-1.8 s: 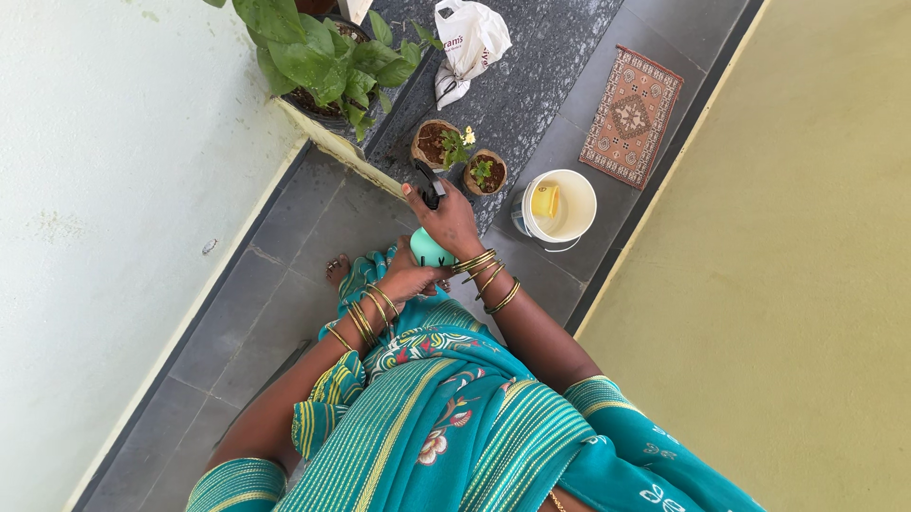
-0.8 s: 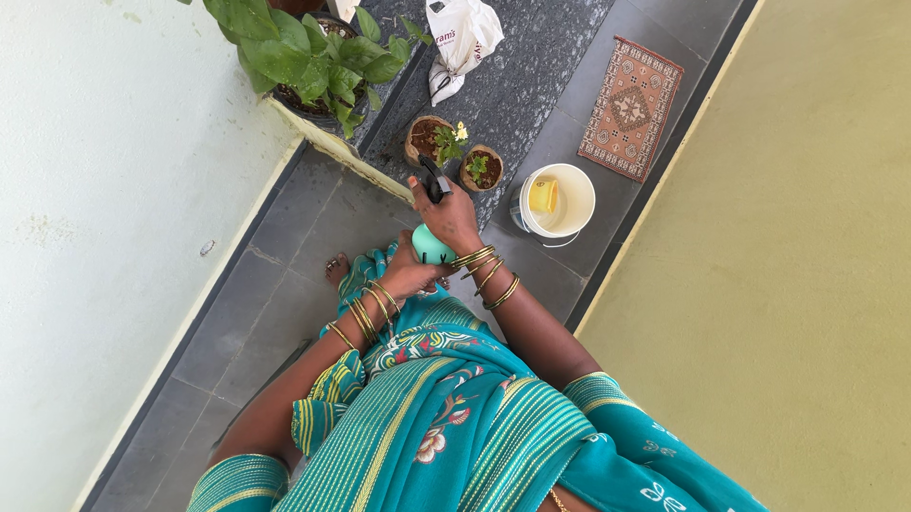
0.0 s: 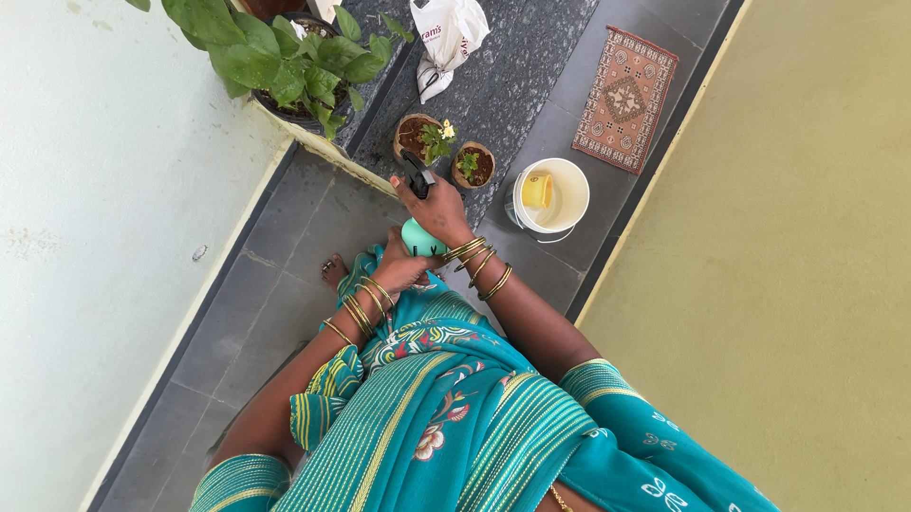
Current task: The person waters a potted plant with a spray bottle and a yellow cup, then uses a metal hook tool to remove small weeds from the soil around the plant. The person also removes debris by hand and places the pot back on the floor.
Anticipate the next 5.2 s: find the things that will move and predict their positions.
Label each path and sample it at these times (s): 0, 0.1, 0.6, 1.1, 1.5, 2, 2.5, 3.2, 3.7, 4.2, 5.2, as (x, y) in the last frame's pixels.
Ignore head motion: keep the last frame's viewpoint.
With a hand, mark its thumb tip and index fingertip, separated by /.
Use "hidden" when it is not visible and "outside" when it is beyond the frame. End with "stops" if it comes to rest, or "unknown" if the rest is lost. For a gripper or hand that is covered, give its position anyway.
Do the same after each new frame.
teal spray bottle: (421, 230) (422, 230) (425, 224) (427, 202) (507, 164) (558, 126) (509, 99) (464, 112) stops
yellow plastic cup: (537, 191) (537, 191) (537, 191) (537, 191) (537, 191) (537, 191) (537, 191) (537, 191) (567, 156) (581, 127) outside
left hand: (445, 258)/(414, 234) (445, 259)/(413, 233) (448, 254)/(414, 233) (426, 240)/(396, 208) (485, 220)/(470, 159) (471, 206)/(466, 198) (464, 220)/(457, 218) (421, 211)/(413, 203) (454, 201)/(449, 196) (554, 188)/(532, 183) (444, 41)/(411, 15)
right hand: (395, 185)/(411, 189) (397, 180)/(414, 189) (400, 176)/(414, 188) (408, 235)/(414, 190) (477, 203)/(492, 177) (532, 158)/(554, 152) (490, 135)/(504, 112) (560, 207)/(573, 211) (554, 210)/(555, 214) (549, 222)/(554, 215) (549, 68)/(548, 58)

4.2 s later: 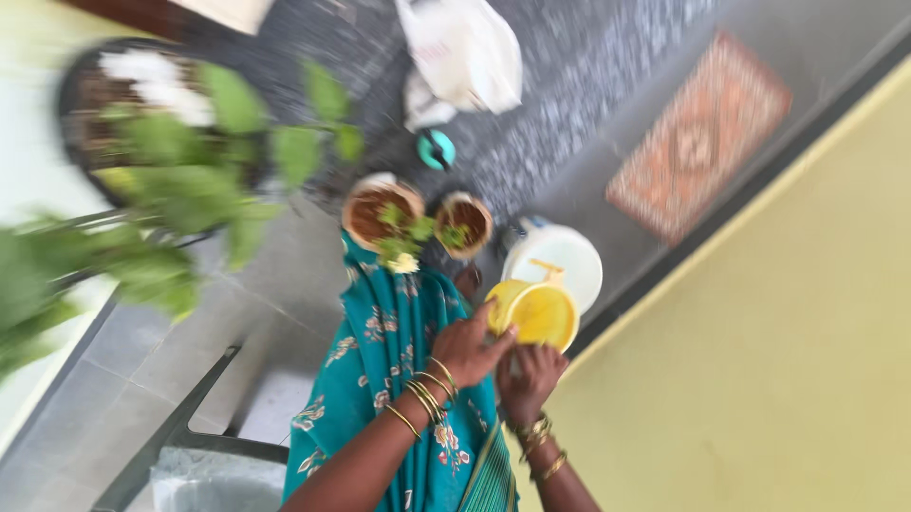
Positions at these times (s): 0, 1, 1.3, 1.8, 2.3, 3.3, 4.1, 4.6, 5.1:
yellow plastic cup: (535, 316) (485, 212) (507, 91) (355, 81) (307, 66) (319, 72) (511, 133) (608, 225) (596, 195)
left hand: (510, 331)/(490, 299) (332, 144)/(270, 97) (371, 170)/(334, 98) (337, 230)/(325, 187) (361, 234)/(342, 187) (358, 223)/(339, 186) (358, 230)/(334, 189) (424, 259)/(423, 238) (371, 114)/(373, 113)
right hand: (506, 350)/(513, 347) (495, 219)/(497, 188) (517, 104)/(529, 94) (315, 70)/(322, 41) (231, 68)/(234, 31) (214, 84)/(216, 51) (498, 167)/(506, 146) (616, 263)/(634, 255) (604, 209)/(600, 210)

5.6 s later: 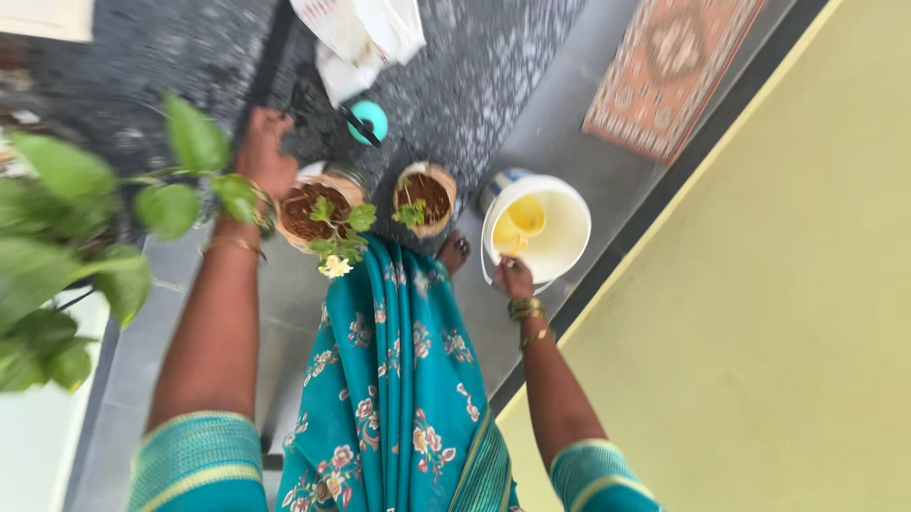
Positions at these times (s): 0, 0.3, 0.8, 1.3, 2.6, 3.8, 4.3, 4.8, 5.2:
thin metal hook tool: (289, 114) (327, 210) (408, 411) (425, 392) (393, 432) (444, 277) (404, 340) (362, 344) (345, 234)
black pot with leafy plant: (36, 199) (36, 199) (36, 199) (36, 199) (36, 199) (36, 199) (137, 205) (121, 251) (119, 260)
dark plastic chair: (99, 504) (99, 504) (99, 504) (99, 504) outside hidden hidden hidden hidden
left hand: (279, 156)/(291, 123) (358, 257)/(371, 203) (334, 495)/(348, 467) (127, 407)/(126, 398) (231, 470)/(231, 442) (166, 163)/(156, 142) (78, 181)/(79, 151) (138, 238)/(147, 211) (118, 229)/(96, 201)
right hand: (492, 239)/(491, 234) (437, 296)/(448, 277) (355, 375)/(356, 350) (379, 392)/(381, 376) (333, 448)/(341, 413) (358, 284)/(356, 273) (338, 301)/(343, 283) (311, 326)/(316, 303) (329, 214)/(335, 210)

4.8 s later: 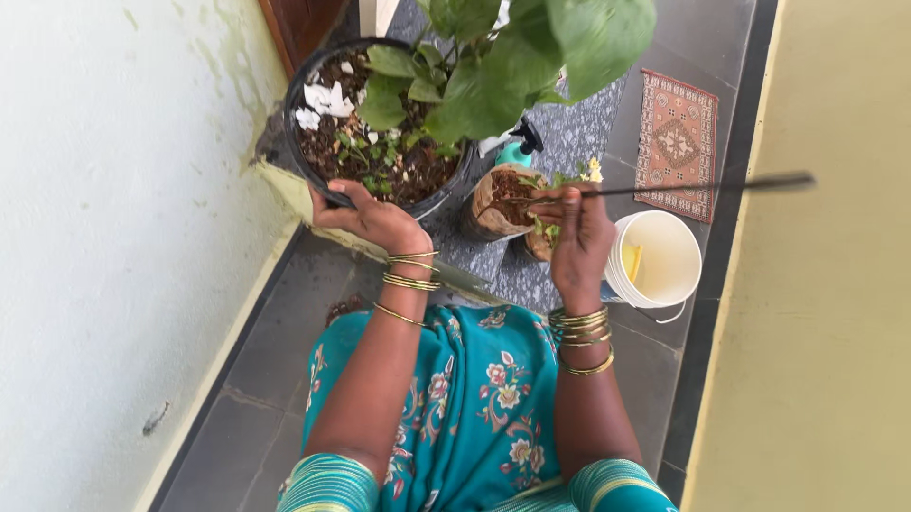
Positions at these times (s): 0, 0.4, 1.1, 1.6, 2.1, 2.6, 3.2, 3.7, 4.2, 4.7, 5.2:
thin metal hook tool: (641, 191) (472, 265) (461, 261) (446, 269) stops
black pot with leafy plant: (379, 128) (384, 126) (381, 121) (372, 123) (359, 122) stops
left hand: (334, 181)/(323, 184) (327, 159)/(303, 145) (314, 186)/(302, 148) stops
right hand: (575, 192)/(559, 193) (478, 219)/(473, 228) (425, 208)/(427, 198) (441, 182)/(453, 178) (467, 158)/(465, 155) (452, 159)/(443, 146) (435, 150)/(441, 146) (441, 176)/(441, 172) (431, 172)/(421, 164) (432, 157)/(438, 146) (430, 183)/(421, 175)

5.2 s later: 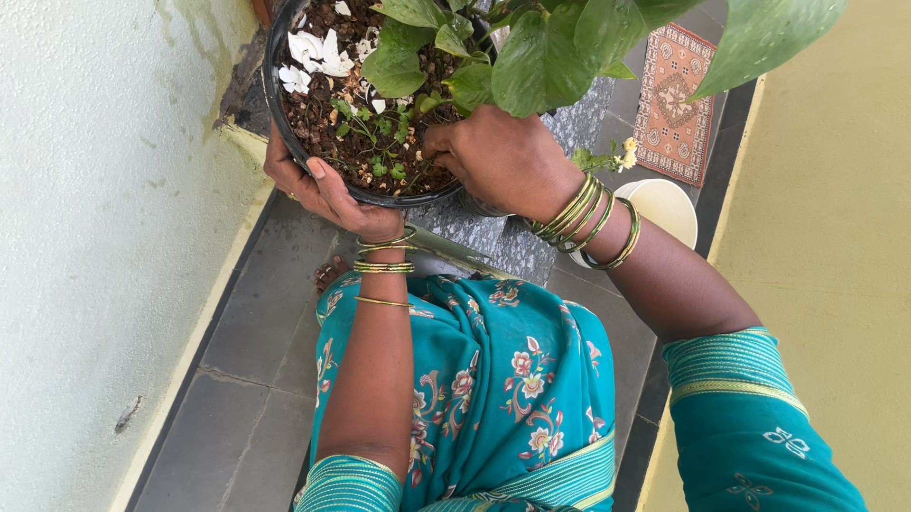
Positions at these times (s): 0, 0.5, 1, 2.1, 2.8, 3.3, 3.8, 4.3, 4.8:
right hand: (444, 162)/(432, 151) (432, 168)/(445, 147) (437, 146)/(454, 133) (427, 171)/(433, 153) (461, 147)/(457, 142) (462, 147)/(470, 141) (459, 154)/(463, 146) (415, 190)/(404, 178) (432, 178)/(419, 160)

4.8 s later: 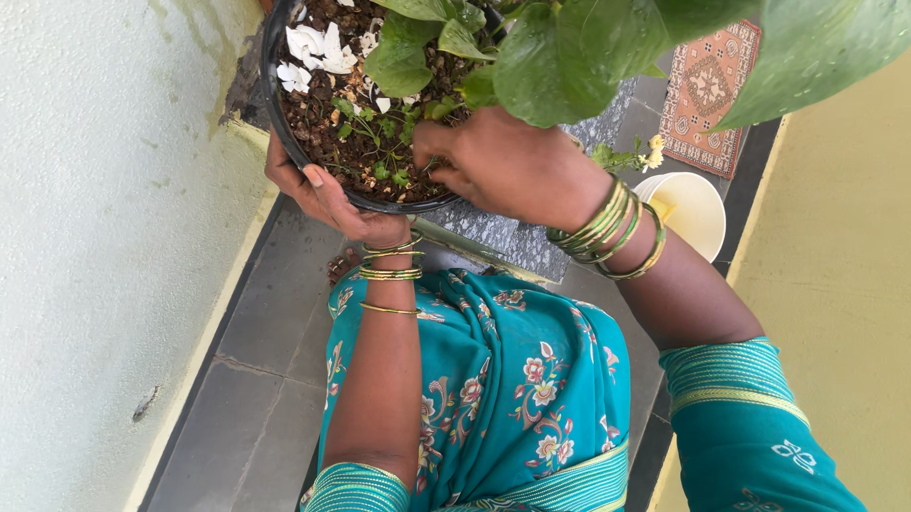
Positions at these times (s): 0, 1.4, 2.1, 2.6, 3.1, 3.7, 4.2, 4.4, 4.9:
right hand: (439, 178)/(426, 160) (359, 176)/(355, 169) (354, 161)/(351, 151) (336, 114)/(326, 91) (333, 116)/(314, 94) (298, 93)/(292, 68) (297, 85)/(298, 68) (310, 43)/(313, 33) (351, 114)/(354, 100)

